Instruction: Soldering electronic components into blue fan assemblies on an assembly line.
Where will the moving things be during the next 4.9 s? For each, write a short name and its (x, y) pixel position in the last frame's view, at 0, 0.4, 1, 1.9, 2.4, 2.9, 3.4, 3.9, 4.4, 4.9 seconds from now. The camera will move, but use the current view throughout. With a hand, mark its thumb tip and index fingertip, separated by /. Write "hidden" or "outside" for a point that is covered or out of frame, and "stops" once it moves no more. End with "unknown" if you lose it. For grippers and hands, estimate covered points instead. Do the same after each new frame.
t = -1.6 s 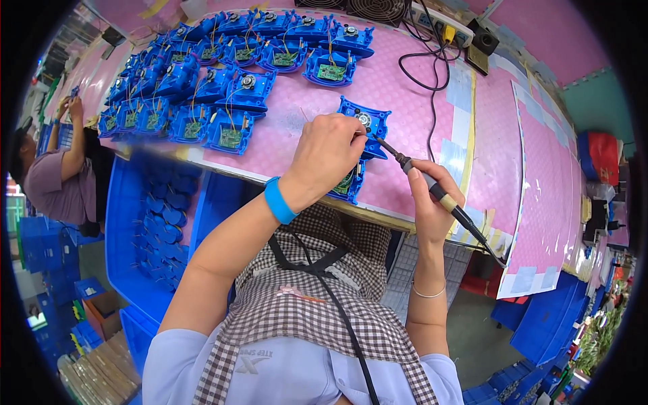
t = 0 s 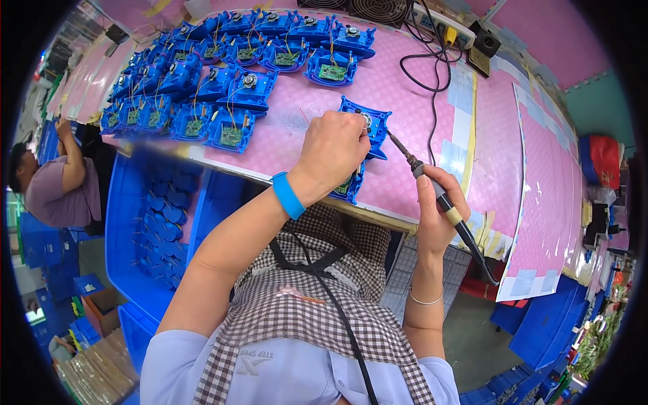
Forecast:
soldering iron: (435, 190) (426, 188) (442, 189) (437, 183) (472, 195) (468, 186) (438, 139) (446, 144) (452, 149) (438, 152)
blue fan assembly with circuit board and speaker: (360, 148) (360, 148) (360, 148) (353, 136) (199, 65) (158, 106) (158, 106) hidden hidden hidden
blue housing half with circuit board: hidden hidden hidden hidden hidden hidden hidden (166, 239) (396, 147) (392, 122)
blue housing half with speaker: hidden hidden hidden hidden hidden hidden hidden (163, 232) (401, 135) (401, 122)
left hand: (361, 134)/(356, 137) (362, 134)/(357, 138) (362, 134)/(357, 137) (376, 168)/(360, 160) (205, 96)/(201, 84) (126, 167)/(147, 191) (187, 241)/(177, 248) (170, 239)/(162, 240) (376, 151)/(363, 127) (403, 97)/(388, 97)
right hand: (423, 178)/(426, 168) (410, 175)/(414, 166) (433, 177)/(435, 164) (431, 173)/(423, 170) (476, 189)/(459, 183) (472, 176)/(456, 173) (439, 125)/(425, 118) (425, 140)/(419, 138) (418, 134)/(429, 129) (412, 144)/(426, 138)

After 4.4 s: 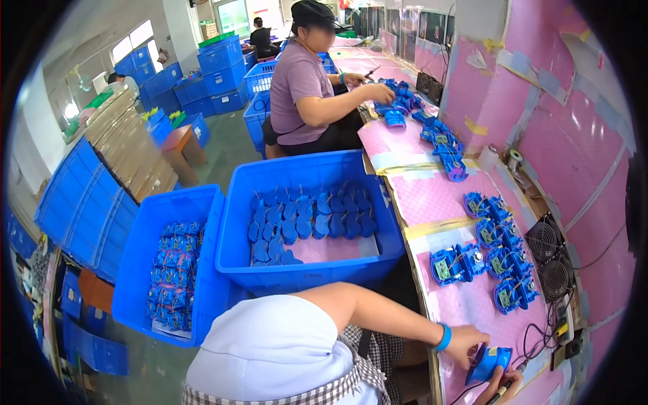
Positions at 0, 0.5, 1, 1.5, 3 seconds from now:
soldering iron: (503, 390) (498, 385) (455, 380) (483, 387) outside
blue housing half with circuit board: (484, 366) (491, 352) (468, 361) (453, 351) (454, 360)
blue housing half with speaker: (497, 361) (498, 356) (502, 360) (492, 350) (490, 350)
left hand: (475, 358)/(483, 341) (508, 345)/(501, 337) (459, 341)/(447, 336) (447, 345)/(442, 335) (482, 346)/(487, 344)
right hand: (499, 369)/(507, 371) (494, 370)/(502, 373) (450, 365)/(451, 375) (478, 373)/(482, 380) (472, 396)/(480, 393)

